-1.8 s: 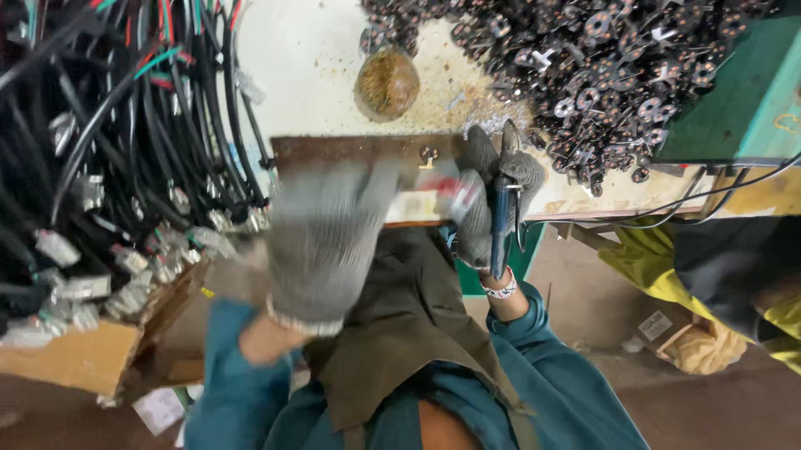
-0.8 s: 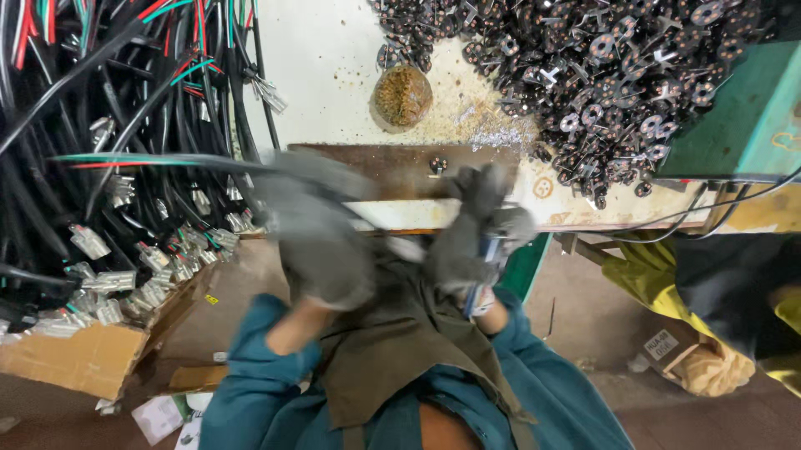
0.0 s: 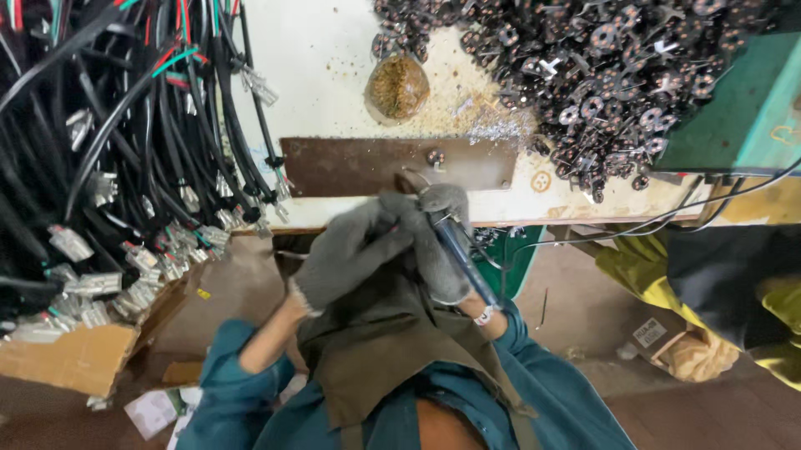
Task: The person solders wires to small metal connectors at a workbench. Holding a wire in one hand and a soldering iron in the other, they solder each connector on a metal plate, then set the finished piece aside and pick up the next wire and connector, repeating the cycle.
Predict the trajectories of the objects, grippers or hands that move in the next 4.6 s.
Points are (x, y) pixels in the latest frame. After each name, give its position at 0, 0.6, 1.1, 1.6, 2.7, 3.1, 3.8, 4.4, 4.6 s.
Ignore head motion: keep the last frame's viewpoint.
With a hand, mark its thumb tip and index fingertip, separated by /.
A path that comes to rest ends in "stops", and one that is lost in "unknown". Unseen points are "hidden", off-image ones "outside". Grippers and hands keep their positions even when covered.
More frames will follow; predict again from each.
blue-handled soldering iron: (452, 244) (470, 223) (468, 234) (480, 220) (463, 210) (476, 237) (463, 251) (471, 236) (471, 235)
black cable with red and green wires: (363, 240) (365, 224) (370, 230) (364, 222) (321, 194) (345, 206) (349, 217) (346, 208) (347, 206)
small round metal connector: (434, 159) (434, 159) (434, 159) (434, 159) (426, 157) (407, 163) stops
left hand: (397, 241)/(397, 220) (393, 217)/(393, 207) (396, 226)/(396, 208) (397, 212)/(396, 209) (366, 166)/(360, 166) (392, 182)/(388, 171) (405, 194)/(393, 182) (410, 182)/(401, 179) (409, 184)/(402, 180)
right hand: (431, 206)/(437, 200) (411, 213)/(444, 192) (416, 217)/(450, 189) (412, 218)/(449, 184) (424, 174)/(457, 162) (443, 208)/(452, 188) (442, 219)/(443, 208) (441, 216)/(445, 203) (440, 215)/(445, 199)

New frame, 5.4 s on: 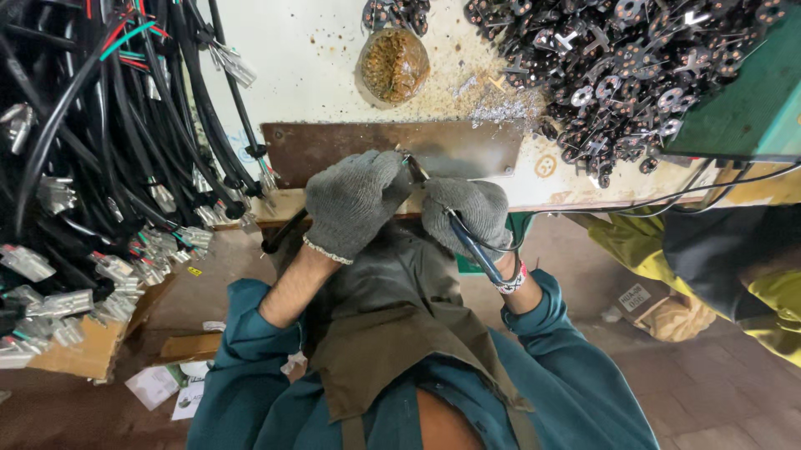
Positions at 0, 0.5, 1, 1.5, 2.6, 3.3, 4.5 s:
blue-handled soldering iron: (458, 228) (456, 228) (456, 228) (520, 208) (477, 210) (464, 220) (466, 230)
black cable with red and green wires: (340, 198) (338, 198) (338, 197) (338, 191) (339, 195) (362, 196) (355, 200)
small round metal connector: (403, 155) (403, 155) (403, 155) (402, 154) (404, 157) (409, 139) (409, 155)
left hand: (405, 182)/(395, 165) (403, 184)/(394, 162) (404, 185)/(394, 161) (400, 169)/(400, 158) (403, 174)/(398, 165) (402, 174)/(387, 159) (392, 195)/(392, 190)
right hand: (431, 195)/(435, 187) (423, 206)/(429, 193) (437, 192)/(441, 196) (505, 193)/(527, 157) (446, 179)/(456, 166) (417, 193)/(443, 179) (423, 180)/(446, 206)

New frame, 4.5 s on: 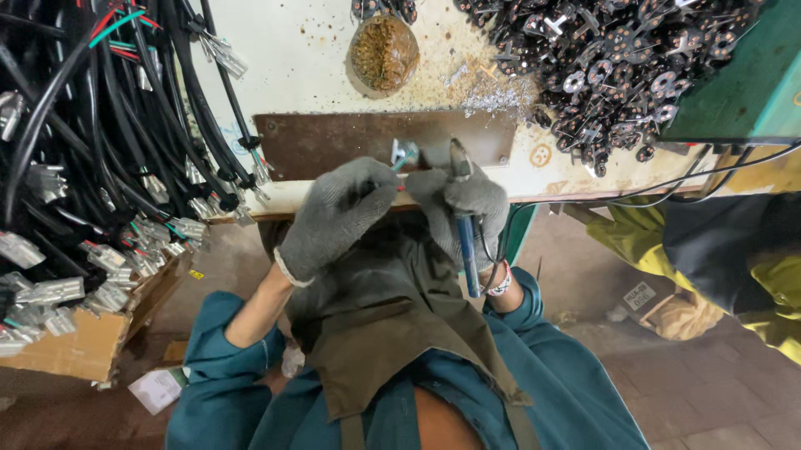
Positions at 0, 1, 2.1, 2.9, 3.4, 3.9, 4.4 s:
blue-handled soldering iron: (464, 228) (495, 219) (441, 202) stops
small round metal connector: (405, 153) (347, 114) (393, 162) stops
left hand: (390, 194)/(389, 189) (374, 169)/(370, 165) (376, 190)/(373, 180) (386, 173)/(381, 162) stops
right hand: (421, 179)/(443, 204) (439, 180)/(493, 179) (403, 183)/(429, 170) (393, 182)/(425, 164) (394, 181)/(424, 164) (393, 187)/(418, 166) (393, 185)/(418, 165)

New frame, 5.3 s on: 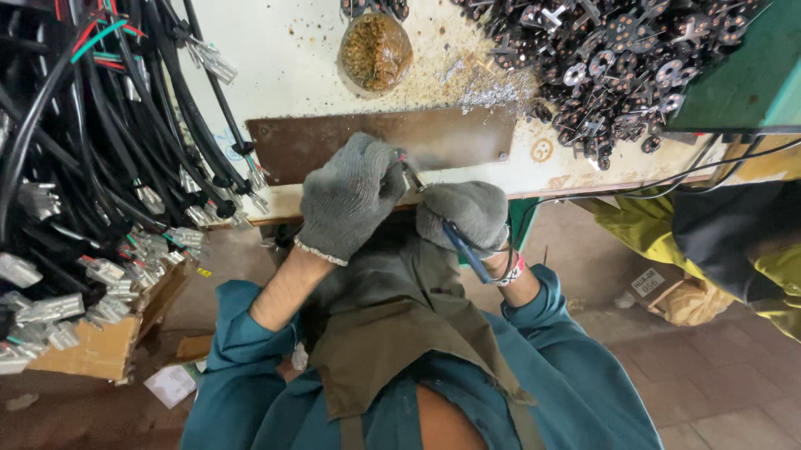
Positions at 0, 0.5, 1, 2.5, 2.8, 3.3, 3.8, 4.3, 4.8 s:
blue-handled soldering iron: (451, 230) (449, 236) (455, 230) (458, 229) (541, 193) (532, 130) (513, 193) (466, 184) (500, 212)
left hand: (397, 169)/(392, 160) (398, 170)/(388, 170) (400, 173)/(391, 167) (403, 184)/(396, 165) (400, 172)/(401, 161) (376, 167)/(379, 160) (384, 162)/(384, 154) (382, 158)/(384, 153) (386, 164)/(385, 161)
right hand: (422, 211)/(428, 200) (430, 220)/(427, 208) (425, 219)/(429, 200) (424, 214)/(429, 201) (496, 171)/(486, 158) (505, 76)/(537, 69) (493, 135)/(515, 141) (448, 155)/(449, 133) (450, 180)/(454, 169)

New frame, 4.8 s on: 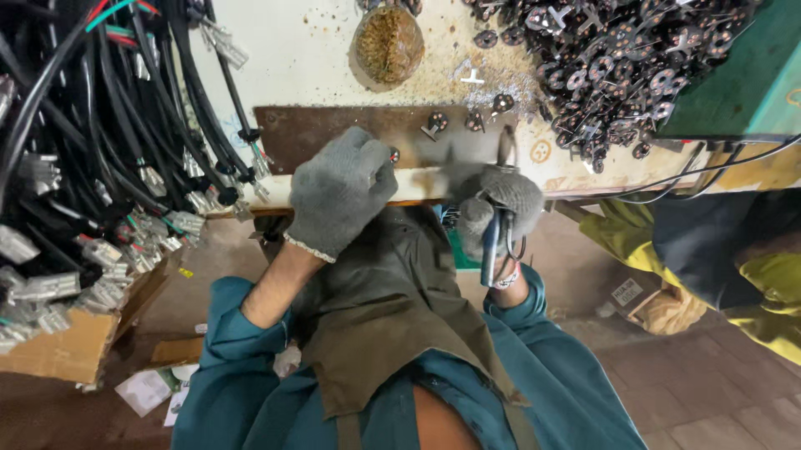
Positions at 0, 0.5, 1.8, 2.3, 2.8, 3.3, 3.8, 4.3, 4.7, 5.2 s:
blue-handled soldering iron: (496, 215) (442, 189) (467, 177) (448, 203) (459, 205) (465, 203) (478, 212) (479, 185) (445, 200) (457, 219)
black cable with red and green wires: (223, 61) (223, 61) (225, 60) (335, 224) (348, 215) (349, 216) (341, 196) (314, 175) (317, 194) (322, 189)
small round metal connector: (436, 124) (436, 124) (436, 124) (436, 124) (436, 124) (436, 124) (436, 124) (432, 136) (394, 144) (394, 144)
left hand: (386, 164)/(385, 162) (397, 192)/(391, 166) (241, 113)/(214, 91) (362, 227)/(360, 196) (379, 198)/(378, 190) (383, 206)/(384, 193) (383, 163)/(374, 157) (359, 134)/(347, 137) (380, 161)/(372, 155) (384, 161)/(375, 154)
right hand: (448, 183)/(452, 172) (409, 159)/(427, 144) (434, 144)/(458, 137) (400, 175)/(415, 159) (408, 190)/(436, 168) (407, 201)/(433, 170) (428, 165)/(452, 154) (440, 151)/(469, 139) (402, 183)/(429, 161) (427, 189)/(433, 185)

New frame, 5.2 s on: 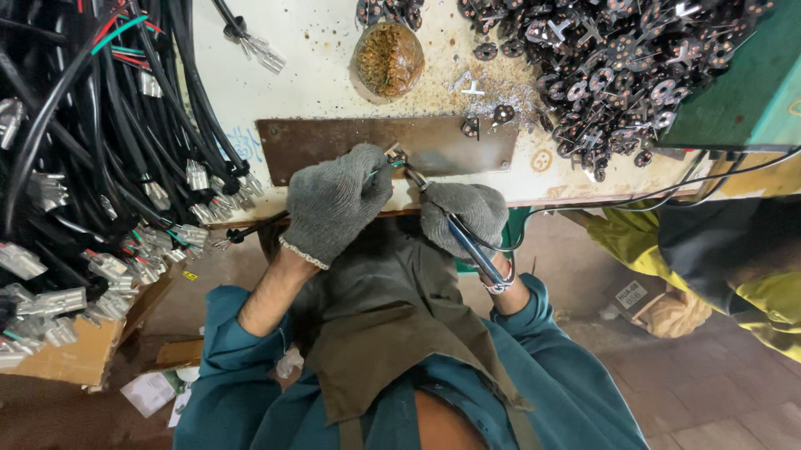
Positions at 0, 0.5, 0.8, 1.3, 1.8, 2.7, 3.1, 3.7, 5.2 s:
blue-handled soldering iron: (458, 229) (452, 236) (456, 226) (458, 229) (448, 232) (460, 187) (420, 240) (445, 217) (467, 203)
black cable with red and green wires: (325, 200) (329, 203) (328, 199) (330, 200) (329, 200) (325, 196) (342, 198) (346, 196) (358, 205)
left hand: (386, 172)/(377, 165) (397, 180)/(383, 174) (395, 175)/(386, 166) (397, 185)/(391, 159) (395, 182)/(386, 165) (389, 169)/(379, 172) (393, 161)/(381, 161) (389, 155)/(376, 157) (398, 189)/(395, 181)
right hand: (429, 199)/(434, 195) (422, 211)/(426, 201) (434, 203)/(433, 193) (421, 201)/(428, 201) (416, 210)/(420, 199) (417, 160)/(447, 144) (403, 205)/(403, 199) (400, 205)/(418, 194) (414, 189)/(445, 165)

